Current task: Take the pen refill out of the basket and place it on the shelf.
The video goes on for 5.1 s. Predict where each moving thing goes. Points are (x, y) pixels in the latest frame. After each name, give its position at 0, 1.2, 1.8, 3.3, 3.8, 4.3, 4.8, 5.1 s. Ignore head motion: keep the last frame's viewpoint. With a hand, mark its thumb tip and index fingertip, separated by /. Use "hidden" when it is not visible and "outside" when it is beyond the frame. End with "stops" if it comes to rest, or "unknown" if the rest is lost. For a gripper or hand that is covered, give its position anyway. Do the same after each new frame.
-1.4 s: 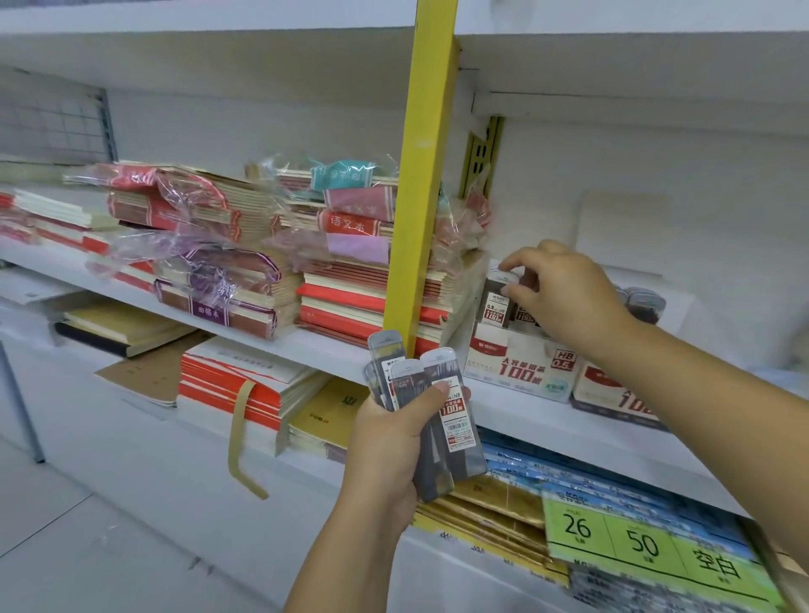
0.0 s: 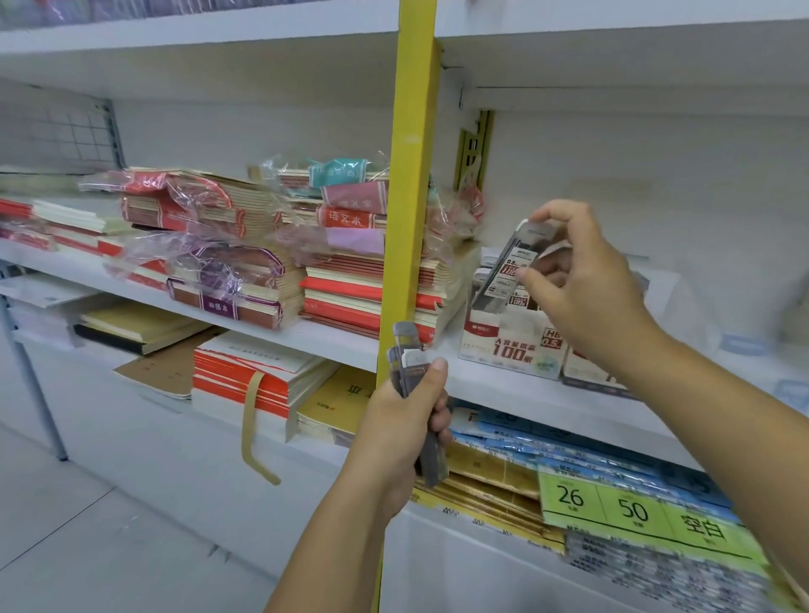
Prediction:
bunch of pen refill cases: (417, 398) (418, 386) (429, 387) (445, 376) (449, 380) (512, 403) (538, 398) (537, 394)
white-capped refill case: (511, 268) (481, 282) (488, 279) hidden hidden hidden hidden hidden
white-capped refill case: hidden (437, 390) (464, 390) (497, 268) (485, 283) stops
grey-capped refill case: hidden hidden hidden hidden (467, 367) (644, 297) (671, 298) (660, 308)
left hand: (447, 363)/(442, 383) (435, 366)/(441, 348) (464, 372)/(470, 353) (460, 372)/(476, 377) (471, 371)/(474, 353) (525, 364)/(534, 361) (543, 375)/(557, 377) (548, 391)/(562, 379)
right hand: (512, 268)/(530, 217) (483, 253)/(481, 243) (469, 354)/(457, 320) (500, 246)/(506, 232) (491, 294)/(473, 282) (659, 274)/(682, 242) (667, 281)/(669, 261) (654, 272)/(651, 270)

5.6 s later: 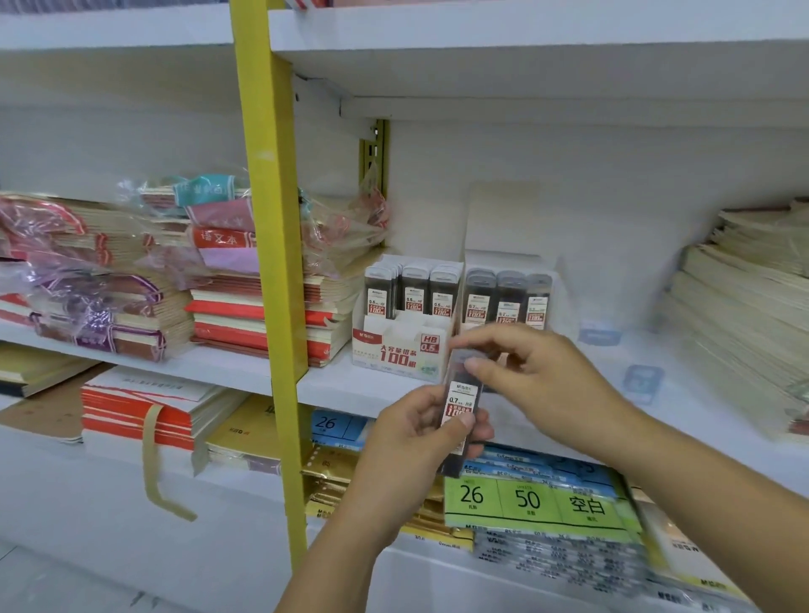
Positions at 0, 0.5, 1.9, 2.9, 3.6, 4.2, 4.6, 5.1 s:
bunch of pen refill cases: (460, 407) (544, 290) hidden hidden hidden hidden hidden hidden
bunch of pen refill cases: hidden hidden hidden outside outside outside (424, 499) (413, 497)
grey-capped refill case: hidden hidden hidden hidden hidden (493, 601) (485, 503) (502, 498)
left hand: (466, 410)/(476, 398) (475, 364)/(478, 319) outside outside outside outside (460, 534)/(445, 502) (455, 538)/(441, 491)
right hand: (459, 360)/(439, 340) (548, 258)/(542, 251) outside outside outside (460, 599)/(457, 550) (471, 491)/(457, 490) (497, 472)/(502, 455)

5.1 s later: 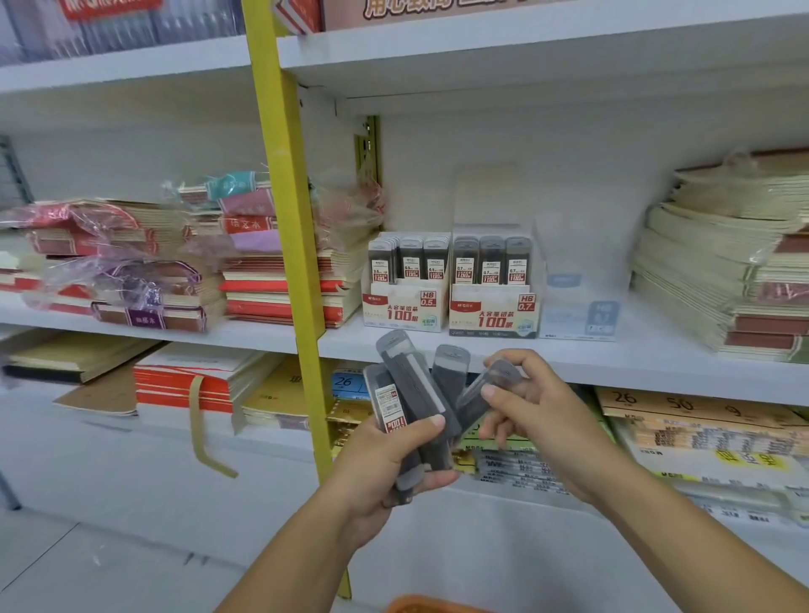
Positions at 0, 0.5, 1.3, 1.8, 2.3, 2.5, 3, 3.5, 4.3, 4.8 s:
bunch of pen refill cases: (415, 407) (400, 402) (409, 340) (416, 346) (416, 366) (405, 368) (400, 364) (386, 338) (405, 367) (418, 376)
grey-capped refill case: (480, 397) (483, 398) (518, 252) (514, 259) stops
grey-capped refill case: (447, 379) (434, 381) (439, 323) (449, 329) (468, 351) (470, 355) (470, 344) (466, 252) (460, 262) (460, 262)
grey-capped refill case: hidden hidden hidden hidden hidden hidden hidden (401, 321) (437, 338) (469, 346)
left hand: (447, 430)/(437, 405) (428, 422)/(415, 402) (433, 346)/(436, 338) (453, 361)/(437, 347) (445, 385)/(437, 368) (438, 378)/(434, 363) (426, 368)/(426, 355) (413, 347)/(418, 348) (440, 365)/(434, 355) (450, 377)/(443, 372)
right hand: (478, 384)/(480, 368) (502, 371)/(498, 355) (521, 228)/(513, 212) (475, 279)/(465, 267) (479, 336)/(477, 313) (482, 326)/(488, 316) (484, 338)/(495, 313) (466, 234)/(463, 211) (444, 324)/(446, 285) (471, 325)/(470, 305)

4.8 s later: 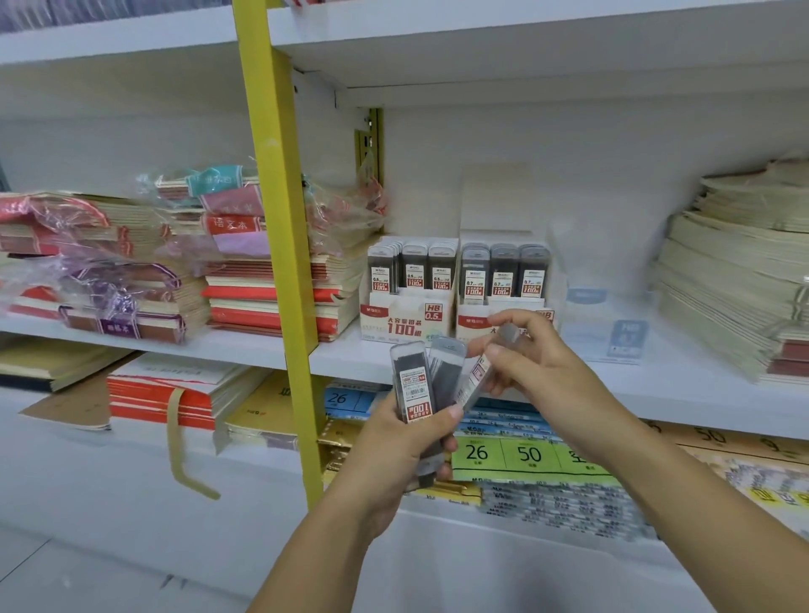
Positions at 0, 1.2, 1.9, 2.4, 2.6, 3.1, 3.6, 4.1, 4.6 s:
bunch of pen refill cases: (422, 402) (390, 368) (416, 399) (384, 378) (386, 369) (401, 384) (370, 401) (386, 372) (397, 377)
grey-capped refill case: (482, 369) (473, 274) (473, 274) hidden hidden hidden hidden hidden hidden
grey-capped refill case: (444, 377) (419, 348) (475, 377) (499, 236) (479, 267) (472, 273) (472, 273) (472, 273) hidden
grey-capped refill case: hidden hidden hidden hidden hidden (427, 366) (448, 379) (467, 360) (475, 279)
left hand: (460, 405)/(450, 397) (418, 370)/(430, 367) (454, 397)/(463, 390) (414, 385)/(409, 368) (401, 360)/(408, 351) (432, 372)/(436, 356) (421, 401)/(418, 380) (400, 353)/(411, 361) (408, 373)/(415, 368)
right hand: (485, 345)/(483, 322) (479, 268)/(464, 251) (492, 341)/(486, 318) (521, 210)/(522, 192) (485, 235)/(475, 225) (425, 331)/(413, 302) (480, 376)/(478, 354) (460, 358)/(448, 288) (480, 267)/(474, 249)

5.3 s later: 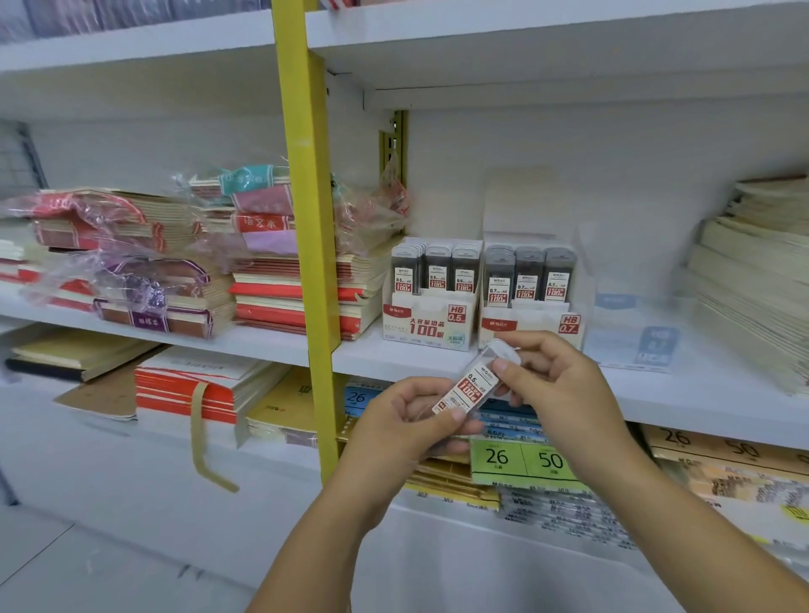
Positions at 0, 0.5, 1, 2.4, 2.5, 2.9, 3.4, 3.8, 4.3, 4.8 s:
bunch of pen refill cases: (471, 387) (446, 256) (403, 264) hidden hidden hidden hidden hidden hidden hidden
left hand: (463, 410)/(458, 387) (420, 341)/(396, 294) (428, 344)/(404, 297) outside outside outside outside outside outside outside
right hand: (494, 360)/(493, 339) (474, 242)/(473, 223) (403, 238)/(403, 227) outside outside outside outside outside outside outside

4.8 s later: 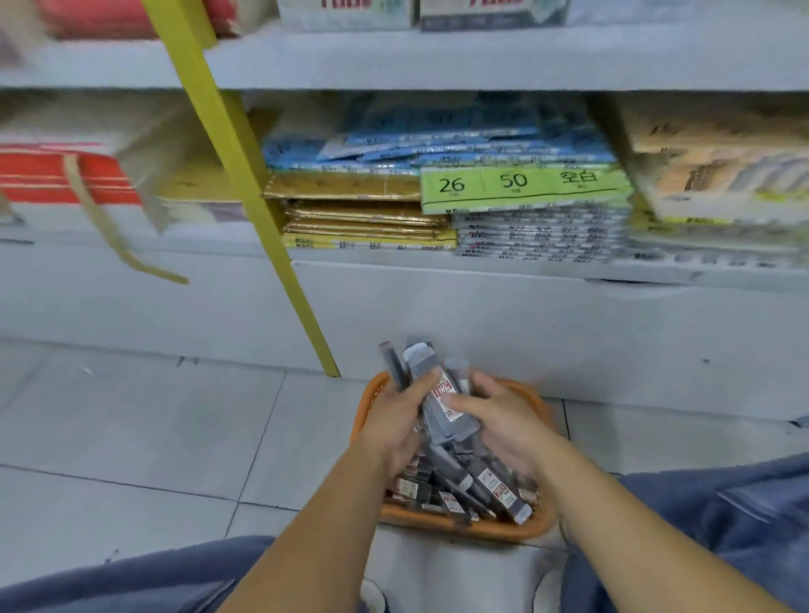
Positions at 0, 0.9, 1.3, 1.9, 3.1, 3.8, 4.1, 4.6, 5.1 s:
bunch of pen refill cases: (427, 392) (370, 211) (336, 179) (350, 44) (333, 38) (345, 53) (354, 58) (368, 56) (354, 74)
grey-capped refill case: hidden (482, 159) (463, 103) outside hidden hidden outside stops
grey-capped refill case: hidden (403, 233) (379, 200) (397, 53) outside hidden hidden hidden hidden
white-capped refill case: hidden hidden hidden hidden (354, 46) (366, 66) (382, 71) (439, 1) outside
left hand: (442, 374)/(446, 374) (410, 171)/(392, 149) (371, 136)/(363, 124) outside outside outside/(384, 28) (429, 8)/(410, 19) (440, 30)/(403, 16) (400, 18)/(385, 17)
right hand: (441, 403)/(438, 376) (505, 102)/(467, 72) (505, 67)/(493, 19) outside outside outside outside outside outside

